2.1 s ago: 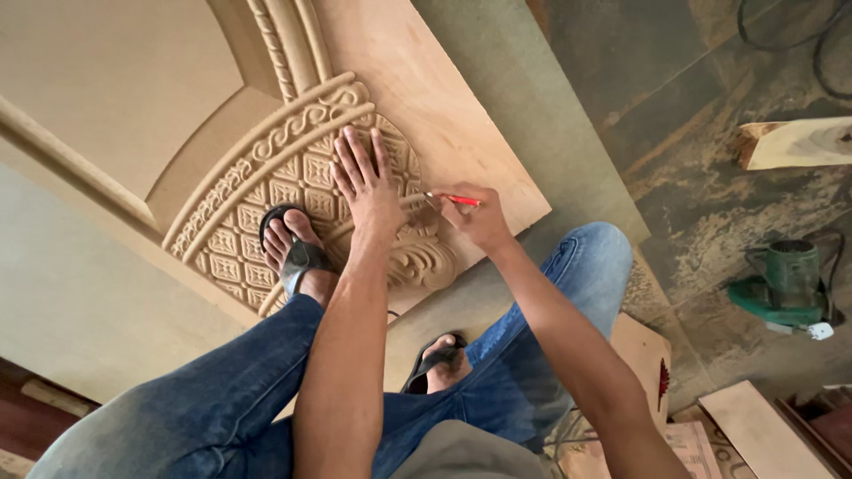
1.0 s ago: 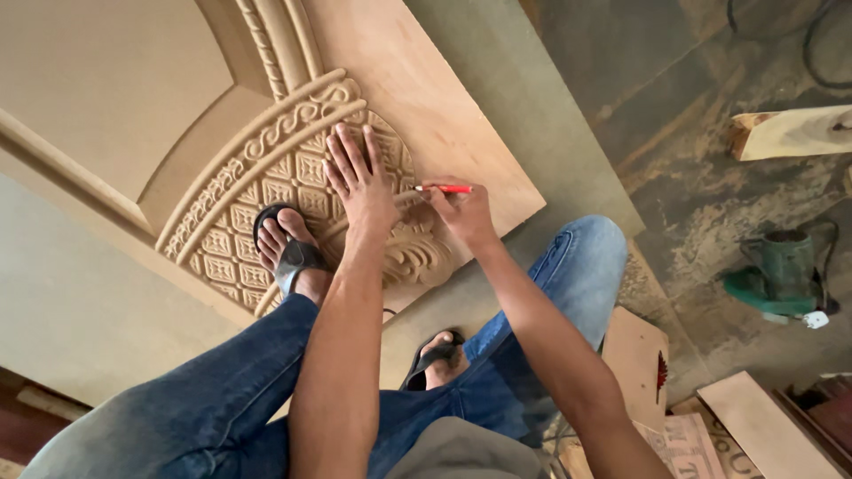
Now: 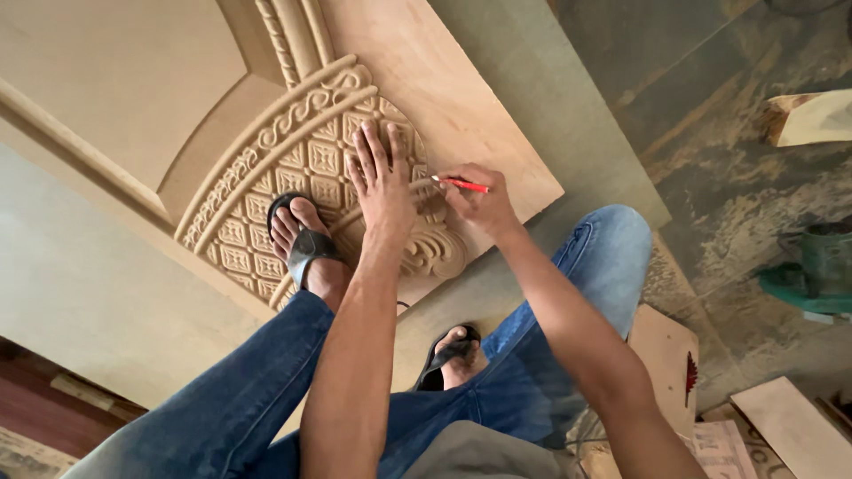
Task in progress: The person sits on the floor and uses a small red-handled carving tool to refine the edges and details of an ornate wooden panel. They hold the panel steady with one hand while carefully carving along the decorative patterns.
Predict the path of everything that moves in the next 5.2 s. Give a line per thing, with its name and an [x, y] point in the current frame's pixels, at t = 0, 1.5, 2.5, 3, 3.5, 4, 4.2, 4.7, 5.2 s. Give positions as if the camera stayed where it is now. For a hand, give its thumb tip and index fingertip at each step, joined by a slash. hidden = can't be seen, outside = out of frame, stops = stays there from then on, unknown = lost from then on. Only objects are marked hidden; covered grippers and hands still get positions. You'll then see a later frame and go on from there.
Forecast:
left hand: [406, 177]/[388, 125] [409, 175]/[390, 124] [414, 180]/[390, 128] [409, 184]/[389, 125] [421, 190]/[389, 128] [410, 182]/[389, 125] [412, 187]/[390, 127] [405, 188]/[389, 128] [399, 187]/[389, 127]

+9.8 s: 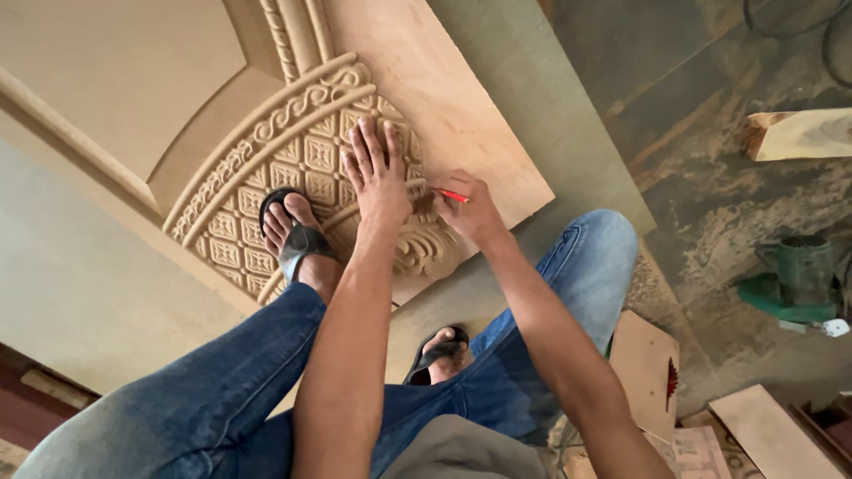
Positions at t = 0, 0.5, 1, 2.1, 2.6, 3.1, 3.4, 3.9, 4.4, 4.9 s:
small red pencil-like tool: [450, 194] [457, 187] [454, 185] [467, 198] [462, 187] [456, 176] [459, 174] [461, 177] [466, 178] [473, 182]
left hand: [395, 180]/[384, 124] [396, 185]/[384, 125] [408, 194]/[383, 129] [404, 183]/[385, 125] [413, 197]/[383, 127] [421, 195]/[384, 126] [416, 201]/[382, 127] [410, 194]/[383, 123] [406, 197]/[384, 123] [405, 171]/[385, 118]
right hand: [439, 198]/[433, 185] [442, 190]/[440, 183] [441, 191]/[435, 182] [449, 200]/[446, 192] [446, 188]/[439, 181] [440, 181]/[439, 179] [440, 175]/[436, 177] [442, 176]/[439, 176] [447, 176]/[445, 174] [452, 215]/[463, 181]

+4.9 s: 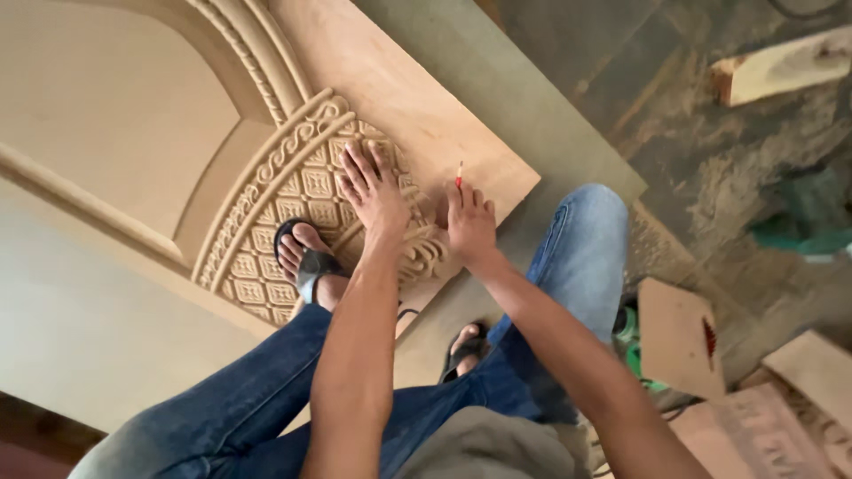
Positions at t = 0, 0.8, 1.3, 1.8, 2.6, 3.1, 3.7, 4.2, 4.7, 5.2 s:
small red pencil-like tool: [459, 180] [462, 175] [457, 193] [452, 208] [456, 216] [474, 201] [462, 211] [464, 220] [463, 218] [461, 212]
left hand: [397, 184]/[368, 139] [427, 227]/[399, 185] [430, 230]/[400, 181] [428, 226]/[400, 177] [444, 242]/[397, 184] [448, 247]/[399, 182] stops
right hand: [447, 213]/[450, 180] [447, 217]/[459, 175] [463, 198]/[448, 182] [455, 214]/[441, 198] [456, 220]/[446, 205] [466, 205]/[458, 188] [455, 211]/[449, 203] [455, 219]/[450, 211] stops

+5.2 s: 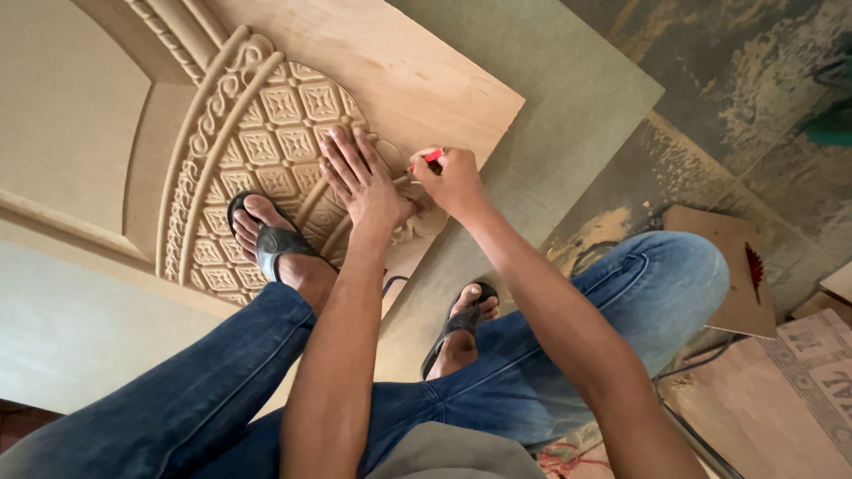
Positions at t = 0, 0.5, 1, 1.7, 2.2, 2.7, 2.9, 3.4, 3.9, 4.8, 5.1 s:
small red pencil-like tool: [429, 157] [428, 153] [410, 138] [432, 170] [436, 168] [442, 176] [440, 176] [437, 165] [442, 175] stops
left hand: [428, 201]/[351, 134] [424, 202]/[351, 132] [421, 199]/[353, 133] [415, 191]/[347, 127] [427, 197]/[349, 131] [418, 185]/[349, 131] [417, 183]/[348, 130] [421, 187]/[348, 130] [418, 193]/[351, 132] [413, 200]/[347, 131] [423, 199]/[351, 135]
right hand: [417, 161]/[414, 161] [418, 154]/[414, 148] [398, 142]/[390, 135] [422, 168]/[417, 164] [429, 169]/[419, 164] [431, 181]/[417, 172] [429, 182]/[413, 172] [424, 172]/[417, 166] [426, 178]/[417, 170] stops

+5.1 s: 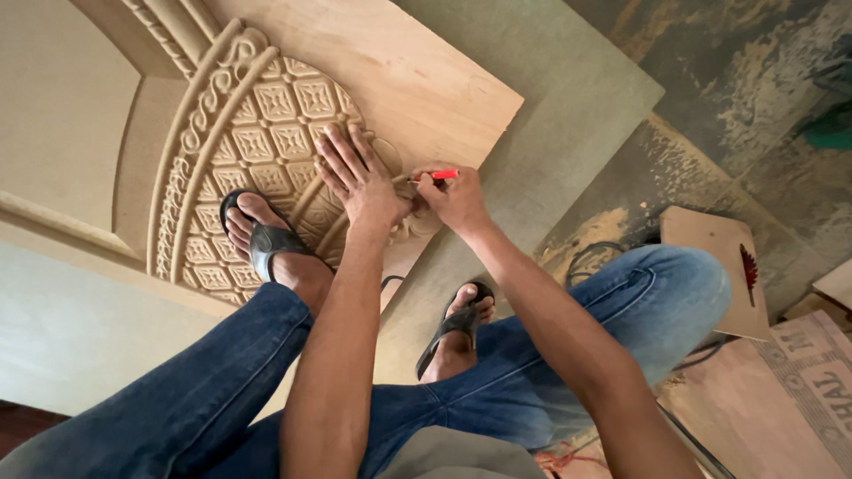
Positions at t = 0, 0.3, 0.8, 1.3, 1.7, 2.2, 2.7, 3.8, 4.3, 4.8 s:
left hand: [419, 201]/[347, 136] [424, 198]/[346, 136] [413, 199]/[346, 134] [417, 185]/[346, 132] stops

